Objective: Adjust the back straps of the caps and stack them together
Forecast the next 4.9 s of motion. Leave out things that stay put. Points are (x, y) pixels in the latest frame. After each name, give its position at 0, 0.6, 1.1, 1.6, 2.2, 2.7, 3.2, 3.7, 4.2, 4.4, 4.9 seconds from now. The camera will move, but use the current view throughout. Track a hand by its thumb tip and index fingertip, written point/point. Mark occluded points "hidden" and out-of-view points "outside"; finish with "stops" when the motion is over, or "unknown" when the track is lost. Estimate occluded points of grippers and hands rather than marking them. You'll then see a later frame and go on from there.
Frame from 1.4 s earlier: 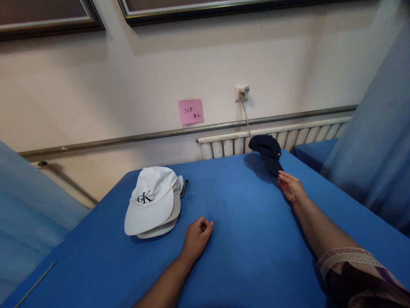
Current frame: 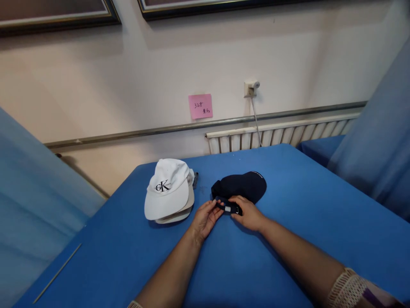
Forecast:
left hand: (217, 202)/(216, 203) (235, 215)/(234, 210) (232, 214)/(231, 208) (230, 212)/(228, 205) (230, 216)/(231, 209) (225, 205)/(227, 208) (222, 213)/(228, 211) (223, 212)/(228, 210) (209, 203)/(212, 201) (219, 208)/(224, 206) (220, 207)/(223, 206)
right hand: (234, 213)/(228, 201) (238, 214)/(232, 207) (237, 215)/(230, 206) (234, 215)/(226, 205) (236, 216)/(227, 205) (236, 218)/(224, 204) (229, 216)/(227, 205) (227, 219)/(227, 210) (232, 217)/(229, 215) (228, 220)/(226, 210) (226, 221)/(226, 216)

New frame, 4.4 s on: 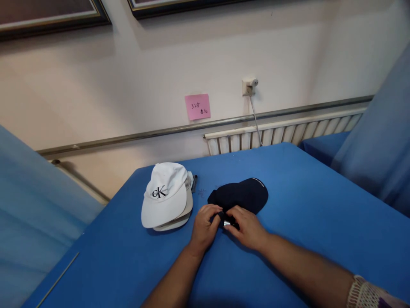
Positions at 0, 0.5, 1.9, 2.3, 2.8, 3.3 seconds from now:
dark navy baseball cap: (238, 195) (238, 196) (238, 205) (238, 191) (233, 190) (231, 187)
left hand: (218, 215)/(223, 213) (218, 214)/(223, 213) (217, 209)/(215, 214) (220, 210)/(224, 215) (194, 202)/(200, 198) (229, 211)/(229, 208)
right hand: (227, 228)/(226, 218) (226, 229)/(226, 223) (258, 188)/(254, 191) (263, 187)/(258, 185) (261, 190)/(258, 187) (238, 210)/(239, 211)

